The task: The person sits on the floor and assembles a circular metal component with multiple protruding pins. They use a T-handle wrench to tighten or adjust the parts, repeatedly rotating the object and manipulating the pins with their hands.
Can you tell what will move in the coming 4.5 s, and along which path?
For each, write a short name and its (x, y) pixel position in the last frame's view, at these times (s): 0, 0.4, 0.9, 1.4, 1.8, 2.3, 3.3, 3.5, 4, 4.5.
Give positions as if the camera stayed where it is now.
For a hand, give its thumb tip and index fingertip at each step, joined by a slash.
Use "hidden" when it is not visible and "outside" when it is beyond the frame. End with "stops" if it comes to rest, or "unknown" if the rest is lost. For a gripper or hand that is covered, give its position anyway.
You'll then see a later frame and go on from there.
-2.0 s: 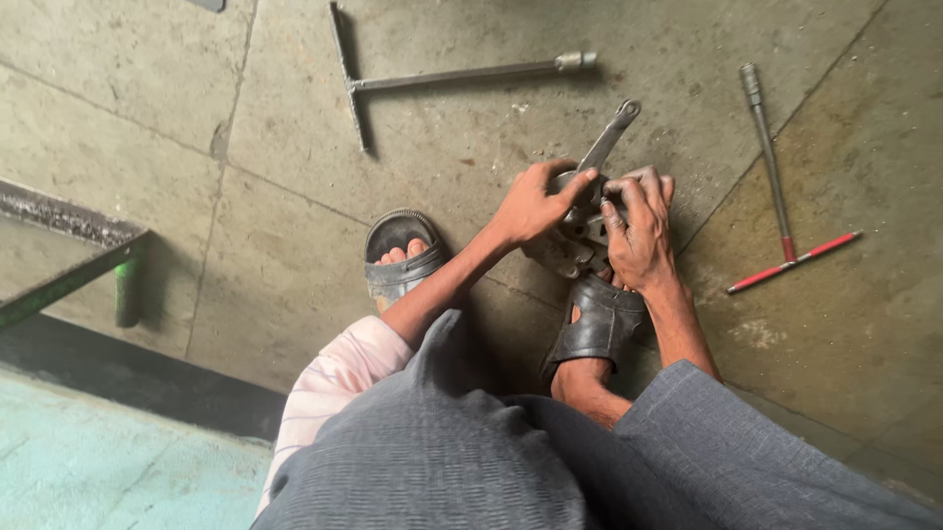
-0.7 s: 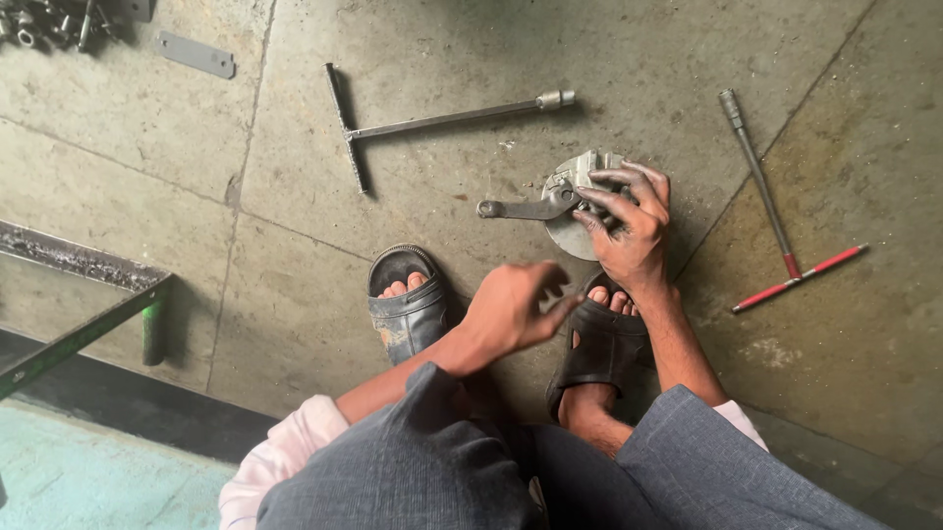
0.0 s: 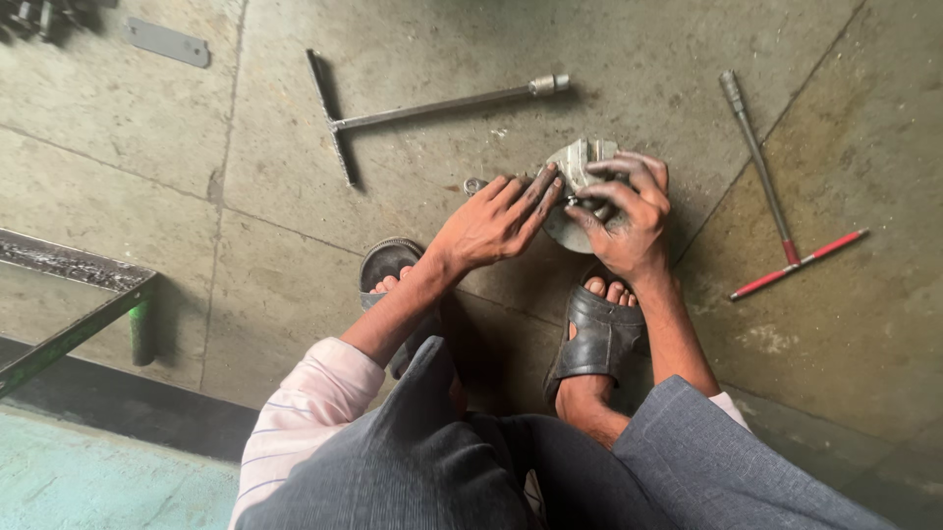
round metal brake plate with lever arm: (584, 197) (585, 190) (589, 183) (590, 190) (592, 196) (581, 221) (585, 240) (589, 246) (572, 239) (543, 221)
left hand: (525, 215)/(556, 178) (526, 212)/(554, 180) (532, 216)/(554, 188) (530, 214)/(556, 181) (561, 214)/(546, 189) (563, 237)/(549, 195) (546, 281)/(555, 222) (552, 281)/(562, 234) (533, 274)/(545, 238) (519, 256)/(534, 217)
right hand: (567, 211)/(585, 193) (574, 208)/(582, 196) (579, 200)/(584, 194) (585, 210)/(586, 198) (647, 177)/(648, 141) (586, 242)/(591, 187) (589, 262)/(579, 231) (585, 274)/(590, 243) (577, 259)/(588, 242) (559, 235)/(571, 216)

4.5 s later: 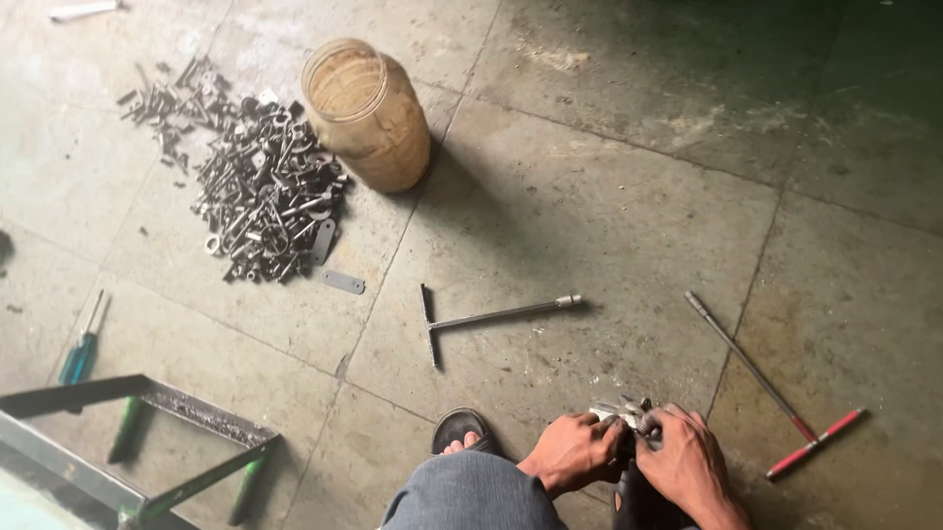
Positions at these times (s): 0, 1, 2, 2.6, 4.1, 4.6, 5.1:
round metal brake plate with lever arm: (625, 427) (655, 409) (655, 407) (623, 342) stops
red-handled T socket wrench: (757, 374) (757, 374) (780, 342) (806, 413) (703, 425) (701, 425) (696, 428)
left hand: (609, 462)/(615, 424) (639, 463)/(632, 415) (641, 454)/(626, 410) (606, 391)/(600, 356) (594, 378)/(593, 353) stops
right hand: (642, 439)/(650, 422) (653, 429)/(656, 411) (813, 386)/(824, 378) outside/(848, 454) (817, 496)/(799, 476) (824, 503)/(799, 469) (798, 487)/(782, 464)

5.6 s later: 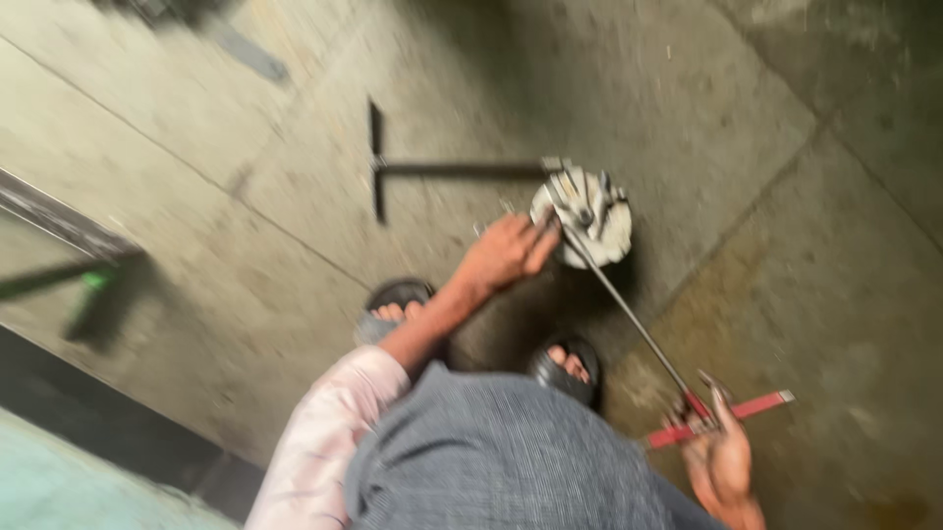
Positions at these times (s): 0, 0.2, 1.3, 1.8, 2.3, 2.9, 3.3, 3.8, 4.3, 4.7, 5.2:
red-handled T socket wrench: (639, 330) (631, 321) (646, 316) (644, 318) (659, 314) (645, 322) (639, 319) (654, 322) (651, 320) (664, 317) (661, 323)
left hand: (537, 243)/(556, 220) (531, 241)/(552, 214) (546, 247)/(549, 190) stops
right hand: (713, 395)/(695, 377) (695, 403)/(735, 375) (702, 395)/(707, 369) (703, 383)/(681, 372) (726, 413)/(820, 361) (714, 408)/(707, 385) (700, 403)/(688, 391) (724, 419)/(751, 381) (717, 405)/(694, 417) (729, 428)/(745, 390) (742, 401)/(732, 378)

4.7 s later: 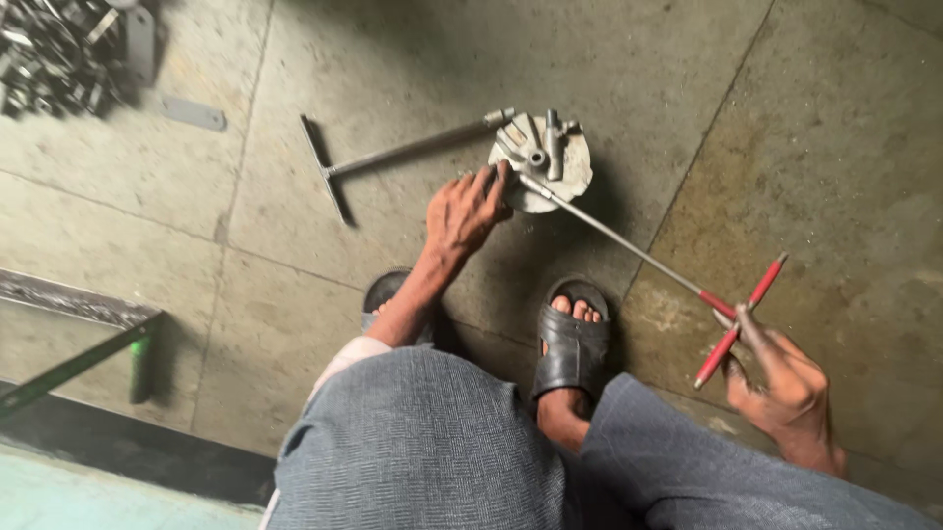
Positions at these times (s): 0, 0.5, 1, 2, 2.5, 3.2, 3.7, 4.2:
red-handled T socket wrench: (638, 253) (638, 260) (641, 258) (631, 259) (622, 245) (622, 265) (691, 232) (617, 215)
left hand: (505, 217)/(500, 162) (508, 214)/(499, 162) (510, 218)/(501, 163) (512, 211)/(502, 156) (515, 211)/(503, 156) (513, 204)/(499, 157) (504, 197)/(499, 162) (497, 199)/(496, 163)
right hand: (741, 351)/(746, 308) (746, 320)/(735, 297) (754, 334)/(785, 277) (746, 328)/(752, 289) (696, 283)/(692, 262) (690, 317)/(692, 294) (737, 294)/(729, 297) (539, 188)/(539, 178)

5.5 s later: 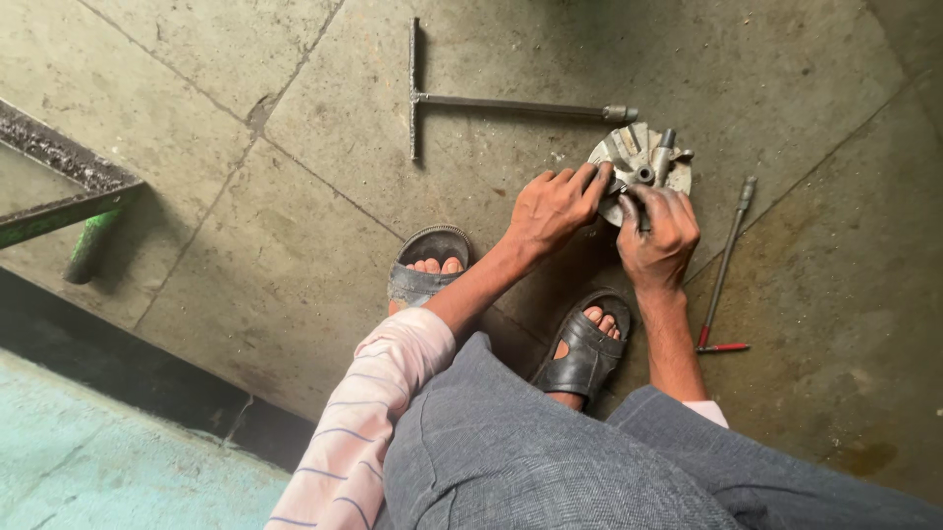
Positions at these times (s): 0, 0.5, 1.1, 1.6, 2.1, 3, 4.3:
round metal brake plate with lever arm: (642, 174) (641, 173) (646, 170) (645, 167) (643, 168) (653, 163) (658, 149)
left hand: (585, 197)/(602, 161) (584, 194)/(601, 161) (586, 195)/(603, 161) (587, 193)/(602, 159) (594, 173)/(593, 122) (619, 153)/(610, 130) (620, 146)/(622, 136)

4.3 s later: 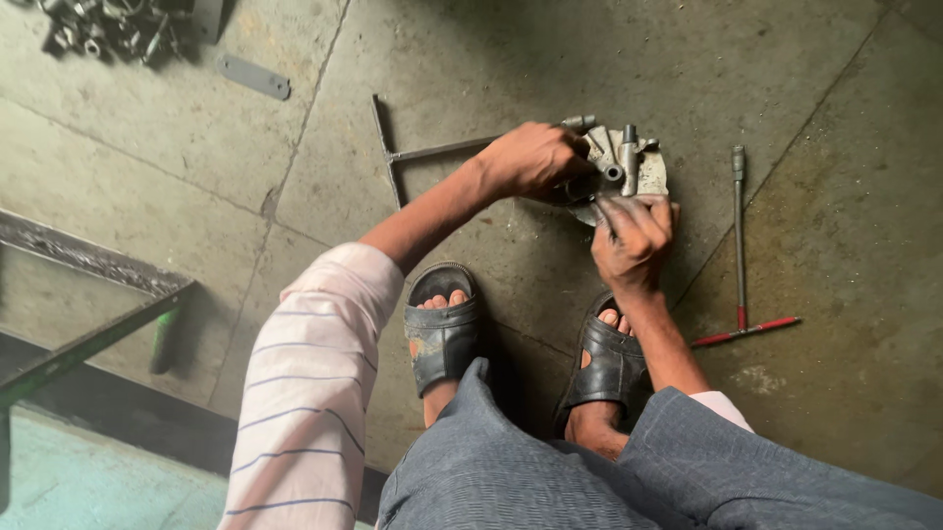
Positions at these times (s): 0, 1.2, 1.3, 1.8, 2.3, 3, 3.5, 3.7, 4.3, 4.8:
round metal brake plate with lever arm: (616, 175) (622, 175) (620, 178) (616, 184) (608, 197) (602, 193) (602, 192) (606, 196) (604, 216) (607, 214)
plain steel T socket wrench: (480, 141) (480, 141) (480, 141) (487, 145) (451, 162) (459, 169) (461, 171) (466, 170) (468, 177) (477, 170)
left hand: (581, 182)/(583, 172) (558, 187)/(579, 152) (564, 201)/(577, 163) (539, 138)/(562, 111) (494, 201)/(542, 185) (511, 193)/(562, 184) (549, 244)/(556, 175) (546, 236)/(559, 174) (552, 232)/(568, 215) (563, 229)/(561, 207)
right hand: (604, 210)/(603, 197) (596, 201)/(608, 206) (596, 204)/(607, 205) (592, 206)/(601, 208) (592, 219)/(602, 215) (587, 214)/(597, 214) (588, 215)/(596, 212) (610, 236)/(614, 220) (721, 344)/(732, 339) (605, 252)/(662, 179)

